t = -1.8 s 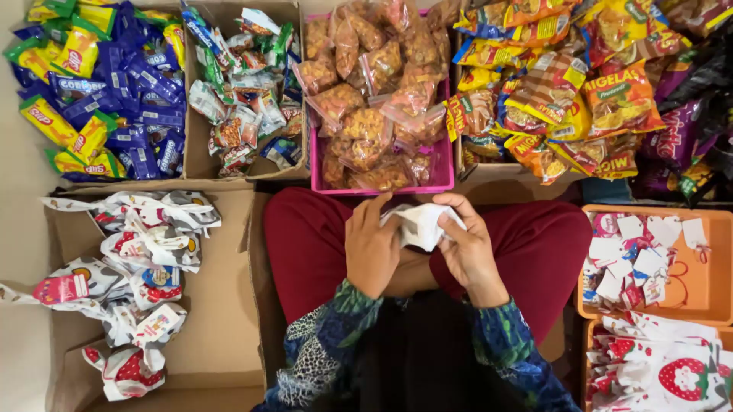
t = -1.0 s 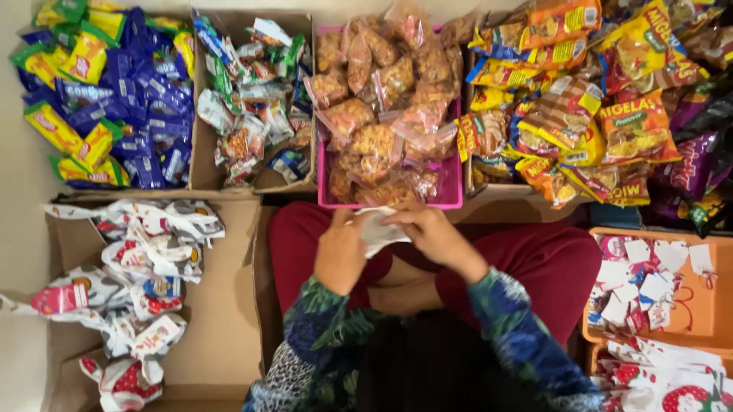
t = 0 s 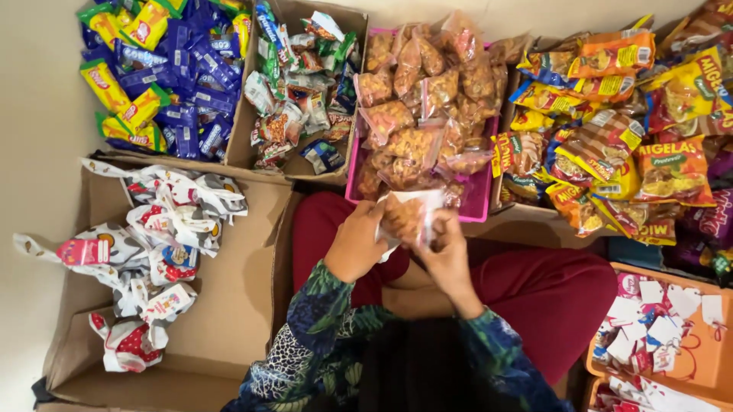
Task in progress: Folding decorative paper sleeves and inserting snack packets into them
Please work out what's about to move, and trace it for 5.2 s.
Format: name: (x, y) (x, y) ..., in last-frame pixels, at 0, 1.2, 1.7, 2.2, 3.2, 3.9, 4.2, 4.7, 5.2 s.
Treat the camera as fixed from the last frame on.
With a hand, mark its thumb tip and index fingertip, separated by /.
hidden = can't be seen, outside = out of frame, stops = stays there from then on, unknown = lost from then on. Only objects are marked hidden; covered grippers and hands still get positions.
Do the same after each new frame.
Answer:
white penguin-print gift bag: (397, 223) (306, 225) (294, 210) (296, 229) (305, 223) (208, 213) (174, 200) (232, 220) (298, 250)
clear bag of fried snacks: (410, 217) (309, 227) (288, 211) hidden hidden hidden hidden hidden hidden
small blue peanut packet: (322, 156) (322, 156) (319, 157) (313, 191) (297, 230) (201, 213) (167, 197) (224, 210) hidden
dark blue Goriorio cookie packet: hidden hidden hidden hidden hidden (193, 135) (193, 135) (241, 158) (301, 248)
left hand: (383, 242)/(387, 203) (292, 245)/(298, 212) (282, 227)/(281, 193) (288, 230)/(287, 197) (286, 257)/(292, 220) (191, 236)/(186, 197) (164, 222)/(151, 185) (214, 238)/(209, 194) (282, 252)/(278, 216)
right hand: (411, 237)/(429, 218) (310, 222)/(305, 229) (330, 164)/(317, 133) (323, 195)/(345, 152) (301, 255)/(292, 244) (257, 150)/(226, 145) (225, 170)/(236, 152) (245, 175)/(244, 124) (314, 254)/(301, 246)

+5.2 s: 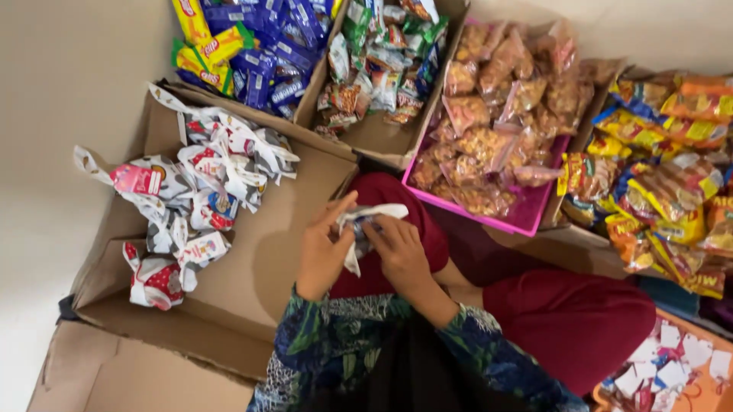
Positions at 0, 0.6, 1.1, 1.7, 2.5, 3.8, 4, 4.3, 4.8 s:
white penguin-print gift bag: (364, 230) (361, 238) (364, 228) (386, 234) (364, 236) (398, 257) (403, 268) (398, 266) (390, 261)
left hand: (349, 229)/(355, 193) (366, 250)/(323, 209) (364, 220)/(339, 197) (375, 224)/(346, 188) (367, 224)/(308, 212) (388, 250)/(385, 244) (386, 247)/(384, 237) (396, 251)/(400, 246) (378, 256)/(382, 253)
right hand: (377, 237)/(365, 227) (380, 244)/(362, 234) (402, 217)/(403, 213) (397, 243)/(411, 209) (359, 247)/(350, 227) (390, 233)/(393, 235) (405, 244)/(397, 257) (405, 252)/(398, 258) (406, 239)/(405, 230)

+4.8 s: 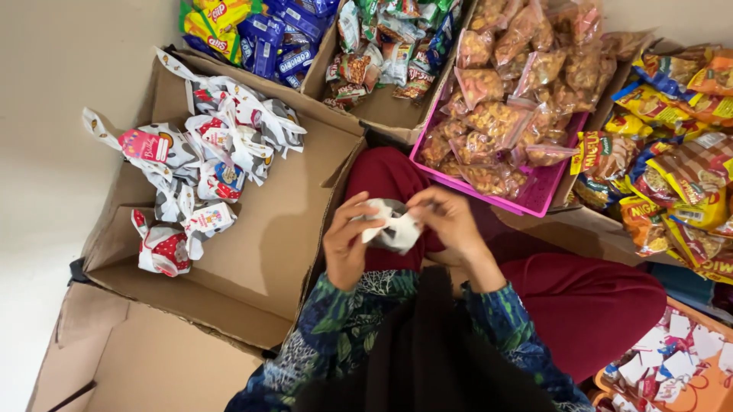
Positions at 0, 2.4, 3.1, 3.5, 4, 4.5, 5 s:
white penguin-print gift bag: (391, 227) hidden hidden (320, 138) stops
white strawberry-print gift bag: hidden outside (730, 380) (667, 280) (662, 269) (600, 260) (597, 254)
left hand: (379, 223)/(384, 220) (427, 189)/(424, 162) (674, 334)/(702, 330) (608, 302)/(620, 303) (580, 253)/(595, 246) (554, 217)/(559, 224) (519, 201)/(512, 191)
right hand: (410, 211)/(409, 202) outside outside (649, 307)/(647, 307) (660, 316)/(672, 306) (631, 295)/(641, 286) (673, 274)/(674, 268)

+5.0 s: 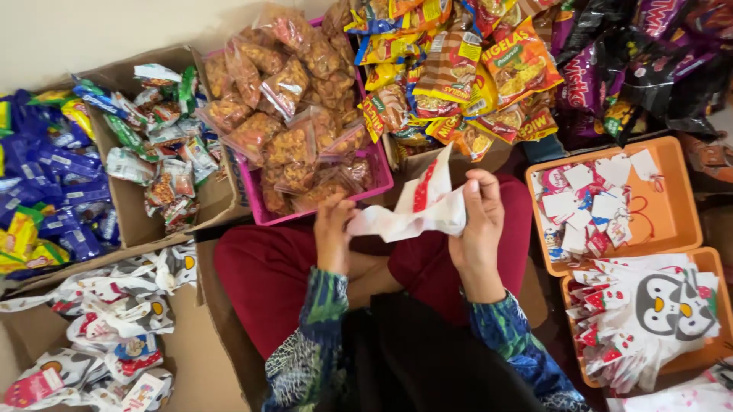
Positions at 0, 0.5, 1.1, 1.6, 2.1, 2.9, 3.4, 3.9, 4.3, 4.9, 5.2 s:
white strawberry-print gift bag: (421, 204) (411, 203) (380, 210) (355, 222) (332, 224) (290, 215) (299, 245) (239, 284) (186, 296) (120, 276) (159, 269)
clear bag of fried snacks: (347, 141) (347, 141) (347, 141) (347, 141) (347, 141) (335, 160) (318, 229) (262, 243) (218, 253) (153, 269) (184, 261)
left hand: (345, 203)/(342, 195) (363, 224)/(374, 212) (356, 236)/(354, 208) (340, 229)/(341, 222) (313, 233)/(317, 218) (272, 233)/(272, 214) (298, 258)/(290, 225) (254, 308)/(238, 266) (209, 309)/(178, 273) (141, 294)/(89, 271) (170, 285)/(130, 259)
right hand: (473, 182)/(472, 176) (453, 189)/(448, 181) (410, 198)/(412, 192) (364, 218)/(361, 222) (361, 212)/(343, 214) (333, 153)/(334, 149) (329, 232)/(326, 236) (249, 310)/(218, 311) (210, 288)/(174, 295) (168, 219)/(166, 218) (183, 190)/(181, 188)

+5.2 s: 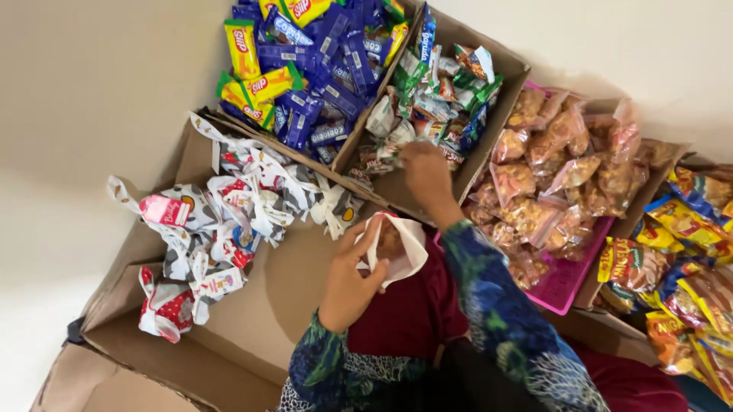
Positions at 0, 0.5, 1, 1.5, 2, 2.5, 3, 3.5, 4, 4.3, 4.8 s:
white strawberry-print gift bag: (393, 247) (421, 261) (408, 260) (410, 266) (395, 260) (394, 265) (388, 224) (379, 169) (406, 228) (406, 324) (408, 324)
brown and white snack packet: (393, 153) (430, 263) (401, 264) hidden hidden hidden (392, 229) (374, 168) (397, 227) (396, 265) (395, 319)
dark blue Goriorio cookie packet: hidden hidden hidden hidden hidden hidden hidden (304, 101) (382, 248) (396, 316) (453, 305)
yellow and green Siip packet: (273, 84) (273, 84) (273, 84) (273, 84) (273, 84) (273, 84) (273, 84) (280, 88) (286, 111) stops
left hand: (381, 262)/(375, 214) (407, 272)/(404, 226) (386, 279)/(391, 242) (392, 277)/(409, 242) (377, 283)/(389, 260) (382, 287)/(398, 255) (365, 220)/(383, 200) (314, 106)/(320, 88) (355, 243)/(351, 235) (386, 307)/(387, 282) (380, 311)/(383, 301)
right hand: (403, 161)/(401, 158) (433, 281)/(450, 261) (426, 275)/(419, 270) (408, 292)/(399, 276) (394, 275)/(398, 266) (392, 267)/(397, 259) (393, 217)/(393, 217) (380, 158)/(380, 151) (431, 211)/(403, 225) (392, 337)/(398, 336) (465, 317)/(466, 300)

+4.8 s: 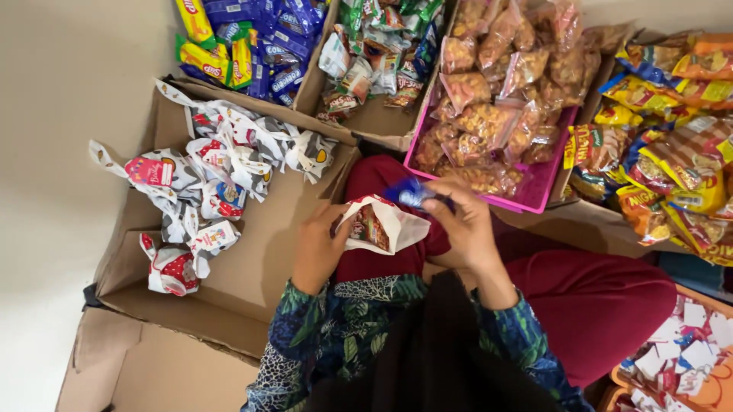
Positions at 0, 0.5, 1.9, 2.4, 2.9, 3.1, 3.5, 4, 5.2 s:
white strawberry-print gift bag: (379, 227) (358, 212) (350, 221) (356, 236) (374, 235) (392, 234) (402, 237) (504, 265) (582, 360)
brown and white snack packet: (369, 228) (349, 217) hidden hidden hidden hidden hidden hidden hidden
dark blue Goriorio cookie packet: (412, 196) (380, 224) (373, 241) (373, 237) (392, 250) (399, 250) (414, 251) (504, 273) hidden
left hand: (351, 219)/(353, 210) (337, 208)/(349, 197) (369, 240)/(357, 228) (328, 263)/(317, 242) (386, 241)/(353, 191) (381, 244)/(365, 193) (400, 243)/(379, 197) (497, 273)/(506, 238) (609, 342)/(596, 351)
right hand: (425, 204)/(424, 189) (395, 219)/(392, 221) (369, 227)/(366, 225) (373, 234)/(377, 222) (383, 233)/(389, 211) (417, 241)/(414, 219) (407, 236)/(408, 235) (506, 234)/(498, 228) (676, 333)/(686, 338)

